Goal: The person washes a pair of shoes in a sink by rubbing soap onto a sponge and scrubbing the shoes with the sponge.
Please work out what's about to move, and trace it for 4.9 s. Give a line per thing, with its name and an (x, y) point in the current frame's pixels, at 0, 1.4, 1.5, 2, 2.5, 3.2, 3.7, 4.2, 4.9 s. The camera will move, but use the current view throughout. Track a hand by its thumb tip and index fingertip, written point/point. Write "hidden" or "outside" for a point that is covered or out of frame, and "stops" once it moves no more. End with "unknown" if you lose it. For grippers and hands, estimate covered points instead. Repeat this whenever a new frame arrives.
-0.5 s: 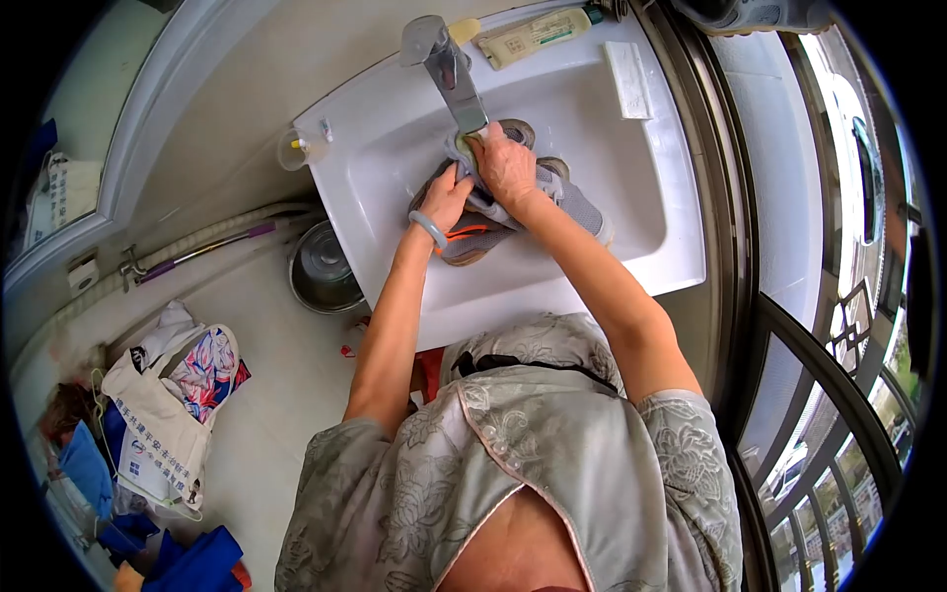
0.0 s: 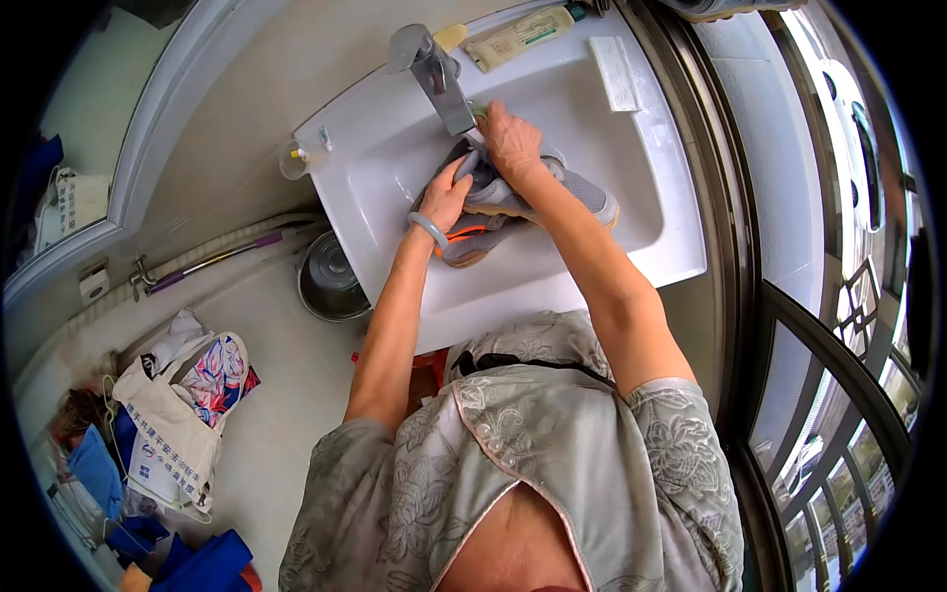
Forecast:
light grey laced sneaker: (539, 186) (492, 124) (494, 124) (511, 130) (482, 169) (493, 153) (473, 174) (477, 175) (481, 168)
green and grey sponge: (479, 117) (582, 194) (579, 193) (581, 177) (530, 105) (464, 167) (520, 116) (544, 116) (541, 111)
left hand: (470, 177)/(470, 162) (456, 109)/(469, 110) (457, 106)/(471, 107) (473, 106)/(490, 109) (456, 137)/(491, 132) (431, 140)/(464, 136) (443, 170)/(460, 158) (483, 163)/(495, 160) (498, 153)/(504, 146)
right hand: (476, 122)/(493, 119) (560, 114)/(535, 118) (559, 117)/(555, 120) (575, 189)/(598, 170) (522, 110)/(548, 92) (455, 178)/(474, 152) (510, 126)/(536, 104) (531, 117)/(552, 108) (530, 109)/(555, 101)

